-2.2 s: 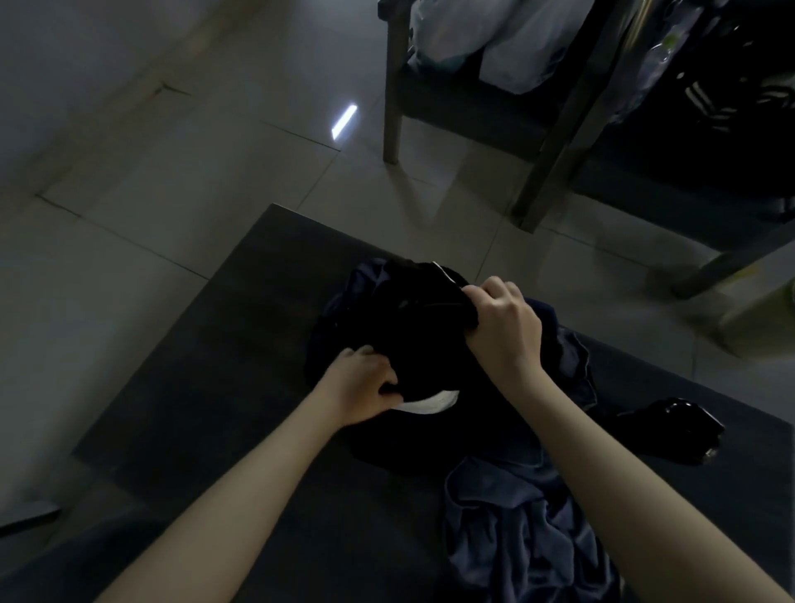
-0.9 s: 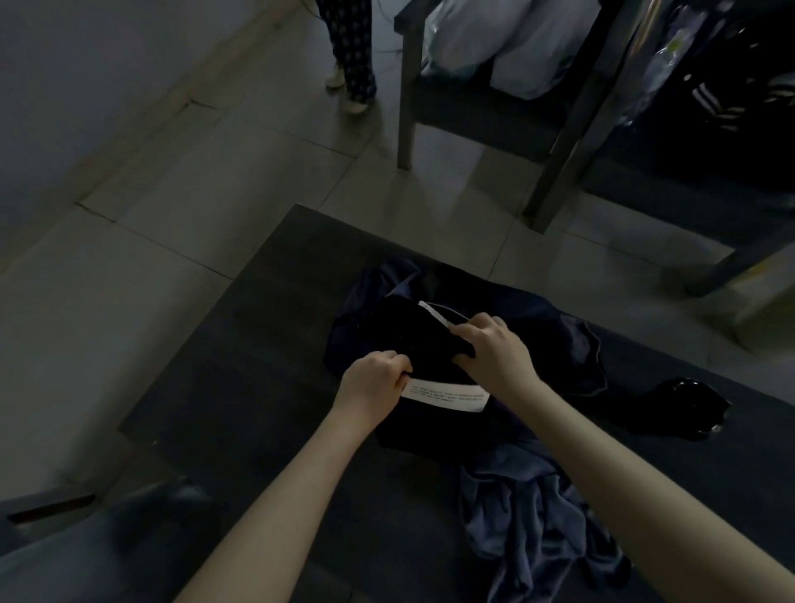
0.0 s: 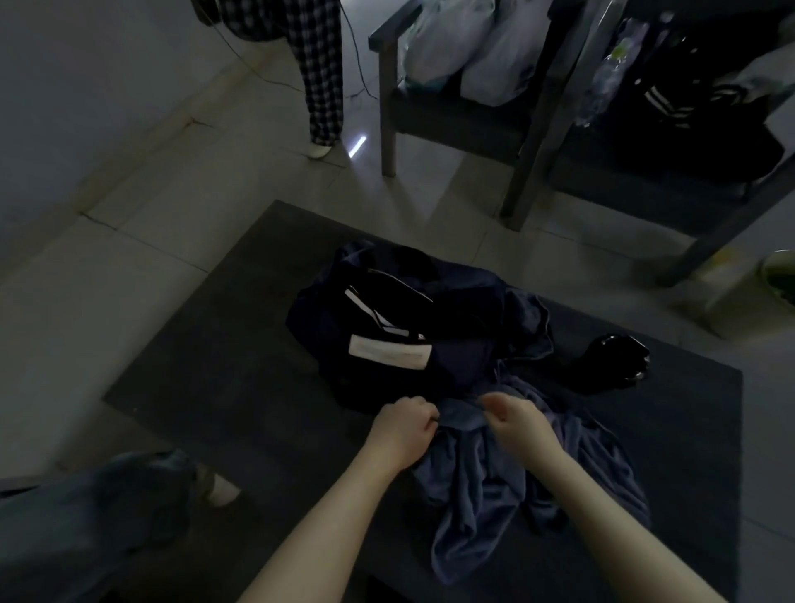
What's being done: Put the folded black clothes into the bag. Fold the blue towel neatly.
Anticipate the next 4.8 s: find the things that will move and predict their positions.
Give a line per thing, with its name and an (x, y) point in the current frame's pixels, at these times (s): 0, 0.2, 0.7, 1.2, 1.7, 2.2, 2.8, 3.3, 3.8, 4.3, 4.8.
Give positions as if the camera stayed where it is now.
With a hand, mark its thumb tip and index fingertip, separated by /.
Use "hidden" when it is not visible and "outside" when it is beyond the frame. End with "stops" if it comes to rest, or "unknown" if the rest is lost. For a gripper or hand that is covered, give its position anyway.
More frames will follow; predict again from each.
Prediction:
blue towel: (559, 454) (562, 451) (566, 453) (575, 464) (582, 477) (594, 508) (576, 502) (570, 470) (583, 506) (587, 564) (613, 588)
blue towel: (466, 485) (469, 481) (460, 465) (461, 464) (445, 452) (442, 470) (444, 459) (404, 462) (417, 469) stops
left hand: (435, 417)/(438, 409) (467, 461)/(465, 433) (472, 478)/(464, 474) (435, 472)/(433, 465) (482, 498)/(473, 469) (544, 520)/(538, 471) (467, 486)/(466, 477) (439, 484)/(435, 473) (496, 486)/(482, 455) (558, 538)/(545, 529) (579, 537)/(577, 493)
right hand: (487, 407)/(482, 399) (501, 456)/(501, 424) (524, 482)/(531, 489) (551, 502)/(553, 476) (585, 500)/(583, 505) (603, 510)/(609, 516) (561, 470)/(569, 445) (623, 475)/(629, 484) (595, 535)/(602, 530) (613, 567)/(619, 580) (636, 561)/(658, 530)

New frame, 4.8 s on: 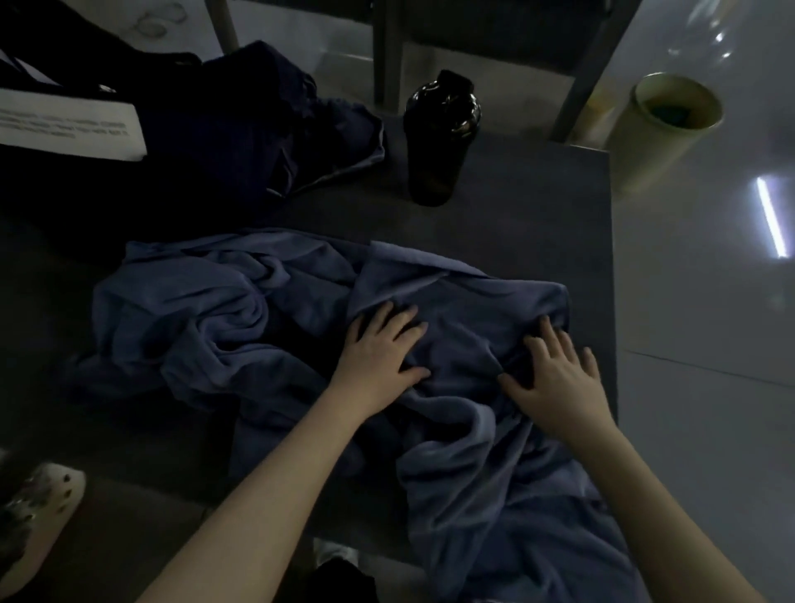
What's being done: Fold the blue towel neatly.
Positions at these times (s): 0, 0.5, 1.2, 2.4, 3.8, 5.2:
blue towel: (478, 416) (477, 421) (484, 446) (459, 398) (472, 360) (486, 396)
left hand: (428, 364)/(425, 315) (432, 372)/(422, 325) (458, 307)/(453, 297) (434, 218)/(435, 219) (442, 339)/(442, 300) (394, 364)/(400, 352)
right hand: (497, 372)/(524, 335) (505, 388)/(515, 364) (539, 351)/(542, 330) (540, 257)/(535, 249) (507, 330)/(514, 294) (618, 450)/(608, 454)

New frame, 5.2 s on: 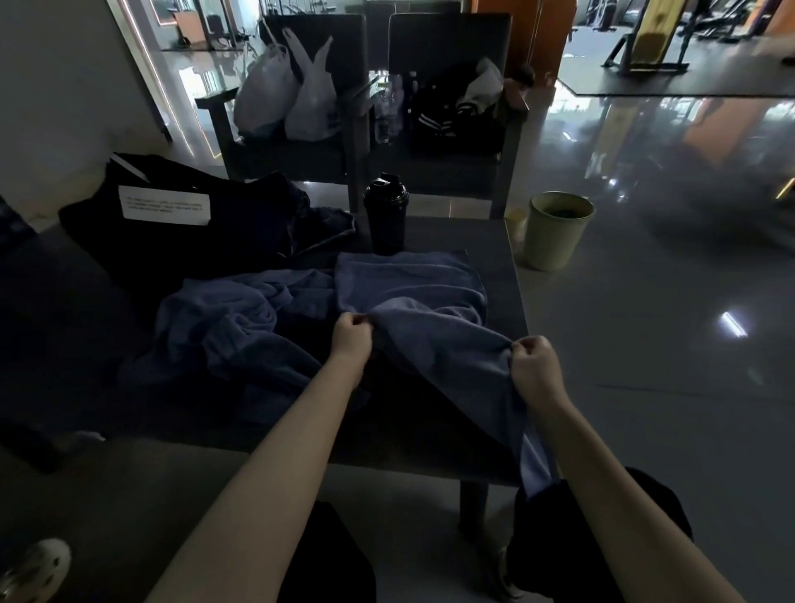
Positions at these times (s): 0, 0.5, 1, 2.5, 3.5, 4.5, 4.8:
blue towel: (429, 329) (425, 328) (424, 336) (422, 334) (420, 400) (417, 385) (413, 364)
left hand: (367, 322)/(371, 316) (405, 366)/(378, 359) (401, 386)/(398, 376) (458, 371)/(439, 369) (379, 527)/(362, 525) (301, 358)/(306, 365) (310, 323)/(313, 335)
right hand: (518, 345)/(512, 349) (466, 414)/(504, 358) (491, 390)/(483, 367) (526, 396)/(519, 369) (482, 499)/(468, 482) (534, 382)/(523, 402) (506, 334)/(500, 338)

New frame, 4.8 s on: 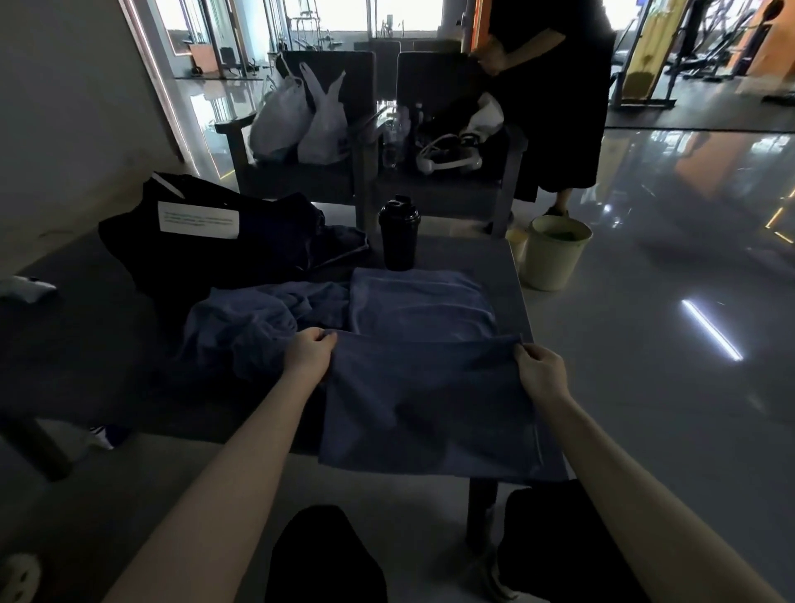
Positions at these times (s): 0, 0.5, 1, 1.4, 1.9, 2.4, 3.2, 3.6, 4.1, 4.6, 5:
blue towel: (429, 370) (427, 371) (432, 373) (433, 370) (437, 372) (437, 372) (437, 366) (439, 365) (441, 388) (443, 396) (444, 399)
left hand: (333, 330)/(335, 342) (356, 373)/(349, 389) (372, 381)/(368, 388) (371, 369)/(361, 376) (368, 365)/(354, 356) (389, 365)/(375, 341) (374, 286)/(360, 282) (376, 279)/(374, 282) (366, 314)/(366, 295) (375, 341)/(361, 325) (349, 372)/(346, 370)
right hand: (516, 343)/(510, 348) (509, 396)/(514, 389) (519, 406)/(519, 383) (517, 406)/(521, 396) (496, 387)/(503, 356) (483, 373)/(496, 349) (491, 294)/(503, 295) (490, 290)/(489, 289) (516, 332)/(515, 329) (507, 351)/(506, 352) (520, 389)/(523, 388)

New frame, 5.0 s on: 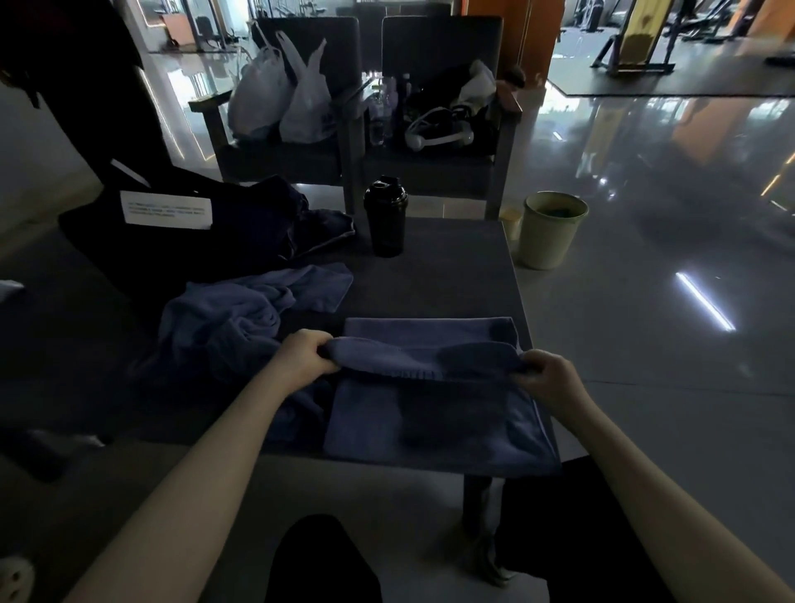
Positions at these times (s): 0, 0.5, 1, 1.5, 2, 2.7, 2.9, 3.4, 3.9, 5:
blue towel: (435, 392) (434, 392) (440, 391) (438, 392) (439, 392) (434, 370) (437, 371) (434, 351) (438, 355) (438, 345)
left hand: (336, 367)/(332, 365) (335, 400)/(348, 397) (352, 412)/(352, 412) (355, 454)/(371, 400) (335, 425)/(352, 416) (349, 333)/(350, 344) (360, 355)/(355, 353) (360, 311)/(358, 316) (363, 313)/(352, 313) (398, 337)/(385, 316)
right hand: (514, 379)/(516, 378) (534, 410)/(517, 400) (556, 426)/(536, 417) (496, 474)/(501, 405) (543, 450)/(525, 428) (513, 375)/(516, 365) (521, 379)/(522, 358) (519, 334)/(519, 325) (525, 348)/(534, 332) (459, 359)/(472, 353)

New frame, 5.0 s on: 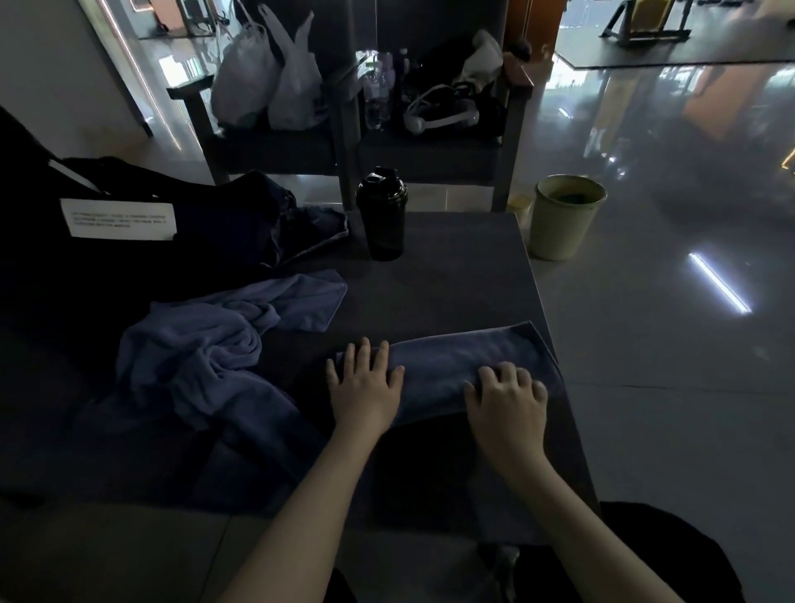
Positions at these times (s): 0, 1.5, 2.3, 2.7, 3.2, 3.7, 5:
blue towel: (445, 370) (454, 392) (468, 364) (467, 366) (464, 364) (468, 331) (458, 279)
left hand: (397, 363)/(382, 336) (382, 434)/(412, 410) (436, 357)/(432, 353) (433, 364)/(426, 353) (407, 363)/(399, 344) (394, 375)/(387, 344) (391, 373)/(386, 352)
right hand: (470, 389)/(486, 380) (490, 443)/(477, 434) (498, 363)/(499, 369) (459, 362)/(472, 320) (435, 370)/(438, 339) (448, 358)/(457, 343) (424, 329)/(423, 311)

